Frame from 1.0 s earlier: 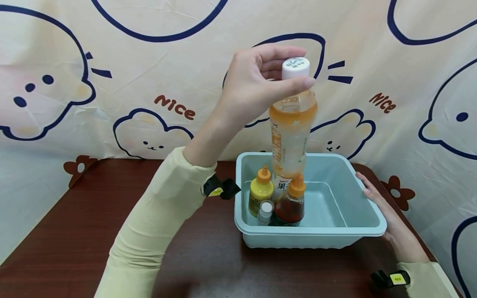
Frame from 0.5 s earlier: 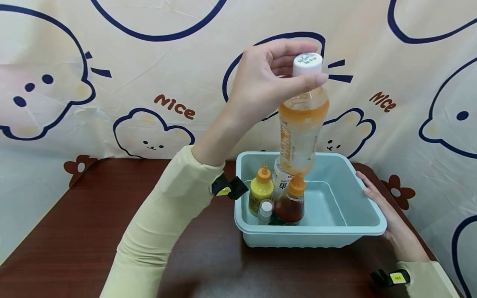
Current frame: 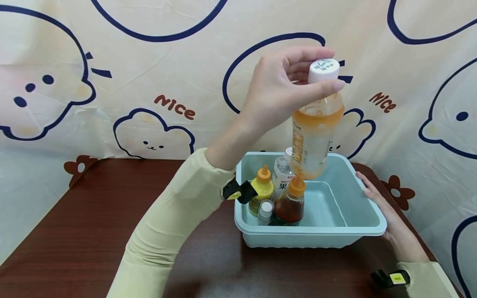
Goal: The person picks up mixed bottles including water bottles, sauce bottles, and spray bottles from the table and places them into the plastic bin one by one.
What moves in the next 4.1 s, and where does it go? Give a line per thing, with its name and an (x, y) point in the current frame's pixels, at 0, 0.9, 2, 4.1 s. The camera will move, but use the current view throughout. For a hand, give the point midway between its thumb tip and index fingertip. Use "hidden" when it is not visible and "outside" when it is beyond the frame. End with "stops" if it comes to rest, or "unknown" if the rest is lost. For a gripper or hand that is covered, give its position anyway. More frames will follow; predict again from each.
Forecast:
clear bottle with orange label and white cap: (316, 124) (332, 150) (332, 186) (324, 204)
left hand: (331, 71) (350, 103) (351, 152) (335, 182)

